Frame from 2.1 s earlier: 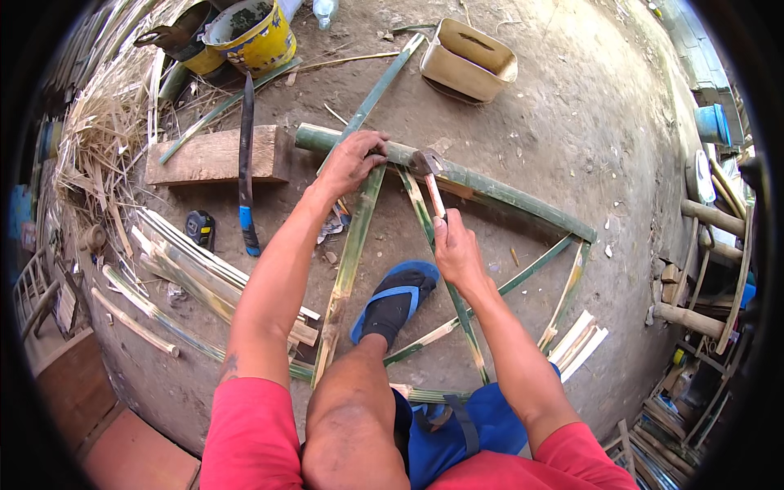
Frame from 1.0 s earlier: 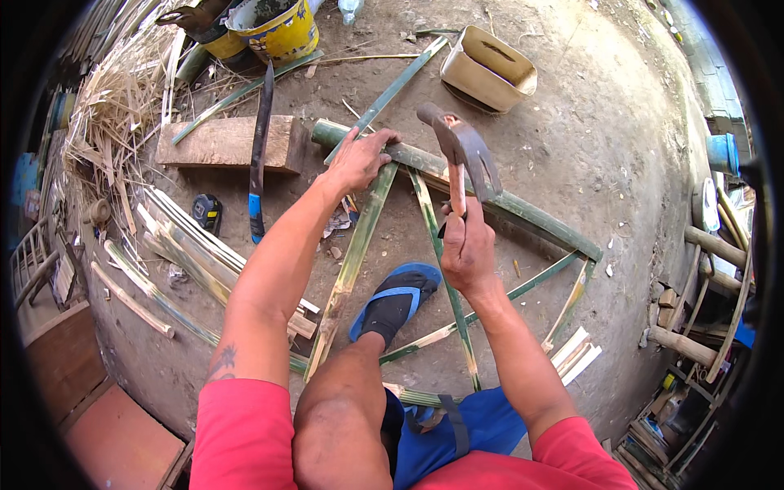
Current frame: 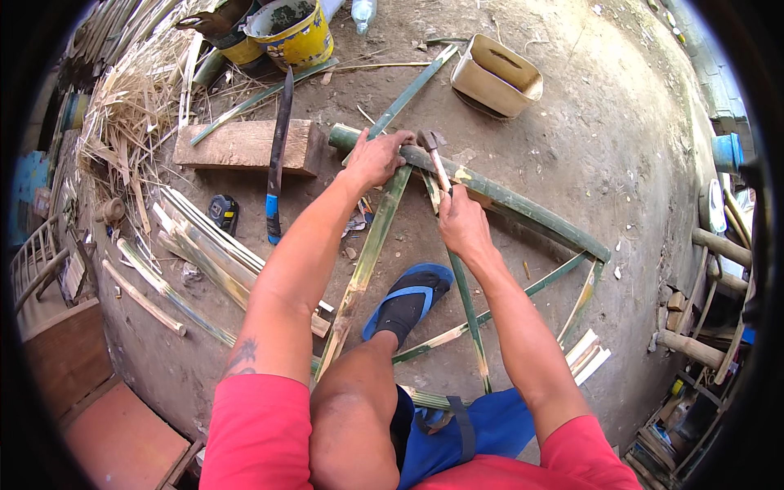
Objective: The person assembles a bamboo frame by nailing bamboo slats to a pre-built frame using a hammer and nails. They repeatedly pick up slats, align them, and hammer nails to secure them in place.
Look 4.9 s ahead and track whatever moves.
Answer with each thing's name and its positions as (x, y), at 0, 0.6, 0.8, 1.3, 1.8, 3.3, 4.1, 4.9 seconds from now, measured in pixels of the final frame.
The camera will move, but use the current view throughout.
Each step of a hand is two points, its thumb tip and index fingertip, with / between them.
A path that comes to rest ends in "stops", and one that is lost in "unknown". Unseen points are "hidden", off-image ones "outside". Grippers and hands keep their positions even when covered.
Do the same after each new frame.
claw hammer: (441, 174) (380, 263) (393, 268) (464, 276) (589, 290) (586, 277) stops
green bamboo slat with pale underside: hidden (239, 293) (239, 295) (397, 430) (605, 277) (519, 234) (655, 302) (666, 306)
left hand: (401, 162)/(410, 139) (289, 278)/(288, 274) (291, 279)/(290, 276) (392, 263)/(380, 257) (494, 244)/(514, 223) (354, 177)/(349, 168) (495, 201)/(498, 196) (586, 269)/(589, 264)
right hand: (443, 199)/(454, 198) (380, 290)/(384, 283) (389, 294)/(391, 285) (437, 294)/(441, 276) (581, 277)/(585, 276) (583, 266)/(588, 270) stops

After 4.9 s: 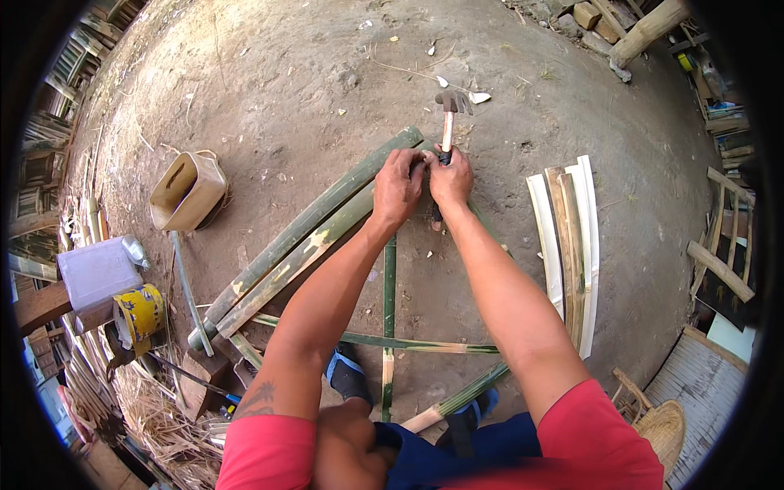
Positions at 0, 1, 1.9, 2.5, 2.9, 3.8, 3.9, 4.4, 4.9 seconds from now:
claw hammer: (446, 149) (456, 139) (385, 344) (415, 360) (414, 362) (407, 362) (406, 362) (389, 345) (388, 346)
green bamboo slat with pale underside: (321, 239) (319, 232) (282, 305) stops
left hand: (423, 165)/(419, 156) (274, 371)/(265, 365) (341, 413)/(347, 397) (376, 431)/(382, 409) (373, 428)/(377, 409) (372, 433)/(377, 416) (372, 431)/(377, 415) (326, 457)/(336, 433) (270, 388)/(266, 380)
right hand: (425, 153)/(438, 149) (443, 135)/(455, 120) (383, 321)/(376, 309) (389, 334)/(386, 316) (387, 334)/(383, 314) (389, 338)/(387, 321) (388, 337)/(388, 320) (392, 332)/(392, 321) (393, 336)/(397, 327)

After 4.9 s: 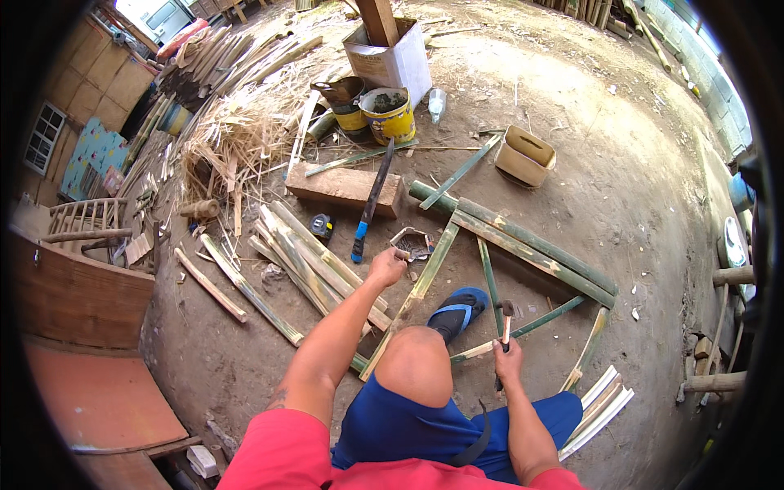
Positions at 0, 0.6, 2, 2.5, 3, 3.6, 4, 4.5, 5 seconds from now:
left hand: (403, 264)/(402, 258) (424, 241)/(422, 238) (559, 366)/(563, 352) (457, 239)/(451, 232) (519, 280)/(515, 262) (519, 290)/(513, 277) (512, 293)/(504, 285) (511, 293)/(503, 288) (508, 290)/(498, 290)
right hand: (495, 343)/(499, 343) (503, 328)/(506, 334) (501, 324)/(512, 312) (506, 203)/(491, 175) (343, 263)/(288, 119) (388, 282)/(377, 251) (381, 278)/(371, 260) (388, 265)/(379, 251) (390, 260)/(380, 249)

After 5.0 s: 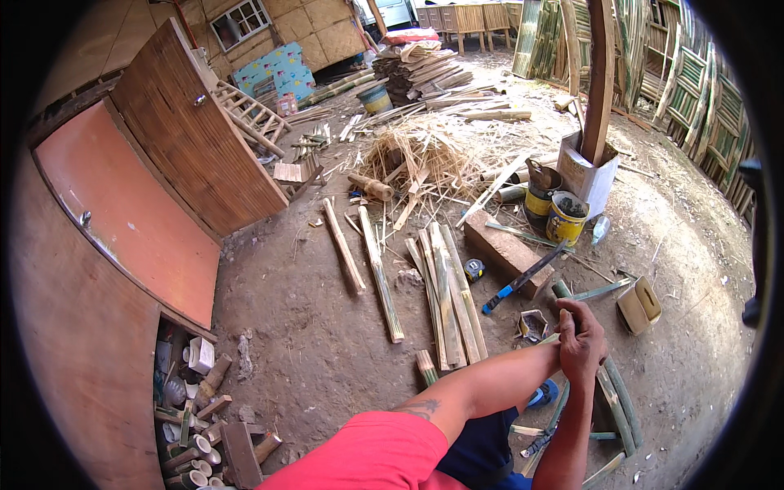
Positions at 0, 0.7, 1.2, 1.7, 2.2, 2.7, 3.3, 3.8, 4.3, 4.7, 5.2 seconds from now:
claw hammer: (539, 440) (539, 440) (539, 440) (539, 440) (557, 429) (556, 430) (559, 429) (554, 403) (599, 413) (621, 463) (621, 462)
green bamboo slat with pale underside: (610, 394) (610, 394) (610, 394) (610, 394) (600, 388) (598, 388) (601, 387) (601, 387) (601, 387) (587, 391) (593, 394)
left hand: (596, 381)/(588, 379) (597, 378)/(586, 378) (598, 362)/(585, 368) (570, 376)/(569, 377) (598, 377)/(592, 382) (600, 375)/(589, 380) (555, 342)/(554, 342) (527, 324)/(526, 324) (584, 349)/(588, 344) (610, 431)/(614, 432) (607, 433)/(611, 434)
right hand: (565, 312)/(562, 303) (573, 312)/(569, 304) (597, 319)/(590, 313) (574, 399)/(569, 398) (554, 421)/(559, 425) (551, 423)/(559, 424) (564, 419)/(574, 423) (552, 390)/(553, 395) (591, 407)/(586, 407) (625, 456)/(625, 462) (624, 454)/(621, 459)

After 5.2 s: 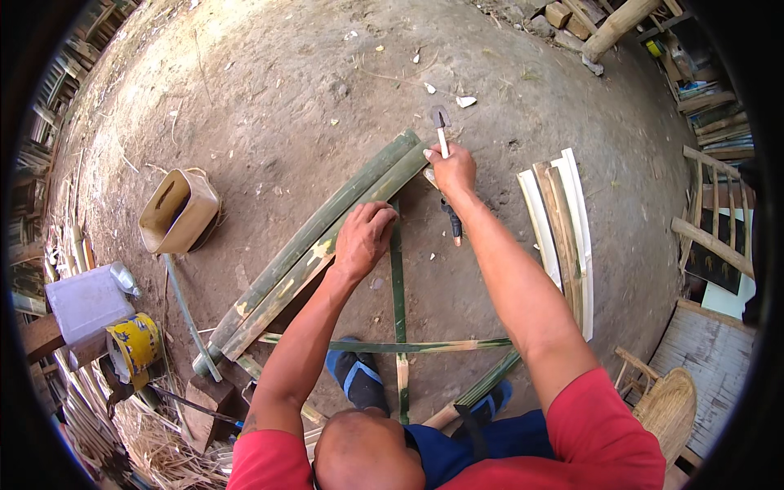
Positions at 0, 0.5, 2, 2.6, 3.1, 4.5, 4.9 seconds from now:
claw hammer: (448, 174) (442, 173) (441, 171) (444, 174) (444, 173) (337, 426) (329, 430)
green bamboo slat with pale underside: (325, 247) (315, 255) (317, 253) (317, 258) (321, 254) (258, 457) (258, 457)
left hand: (390, 224)/(393, 215) (414, 154)/(410, 145) (410, 182)/(407, 173) (388, 213)/(388, 203) (392, 209)/(394, 199) (307, 450)/(305, 451) (303, 445)/(301, 446)
right hand: (427, 151)/(434, 152) (423, 153)/(430, 155) (424, 150)/(433, 153) (421, 155)/(432, 151) (425, 153)/(433, 148) (339, 433)/(335, 427) (332, 441)/(324, 431)

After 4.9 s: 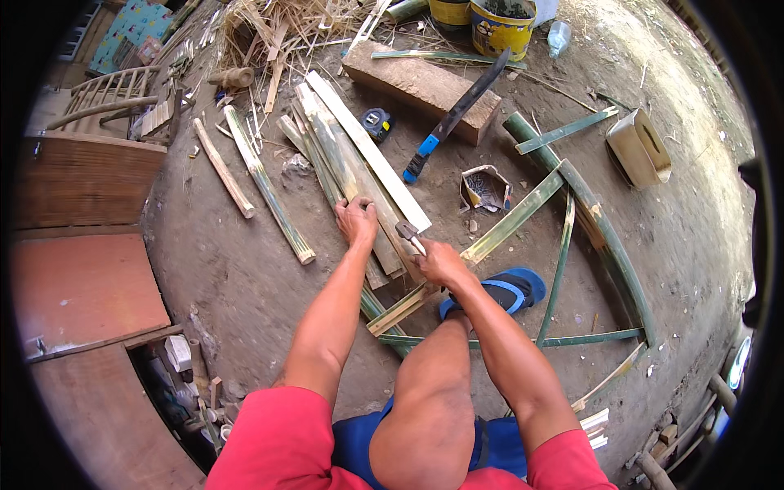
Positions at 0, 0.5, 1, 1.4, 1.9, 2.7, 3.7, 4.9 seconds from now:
claw hammer: (425, 255) (424, 244) (420, 244) (492, 250) (594, 389) (582, 400) (608, 366) (611, 359)
tan bamboo slat: (380, 196) (377, 188) (372, 179) (406, 170) (564, 270) (564, 307) (606, 272) (617, 282)
gray-green bamboo slat: (348, 178) (352, 182) (358, 182) (397, 187) (535, 291) (501, 321) stops
pale split bamboo slat: hidden hidden hidden (392, 176) (540, 284) (520, 319) stops
left hand: (373, 206)/(367, 202) (366, 203)/(363, 201) (370, 210)/(368, 209) (411, 216)/(408, 215) (538, 282)/(537, 278) (553, 291)/(557, 289) (595, 276)/(600, 280) (639, 342)/(643, 340)
right hand: (412, 258)/(417, 246) (405, 242)/(410, 232) (399, 244)/(407, 226) (468, 272)/(473, 232) (573, 397)/(592, 365) (585, 393)/(589, 396) (633, 346)/(628, 351) (632, 342)/(626, 348)

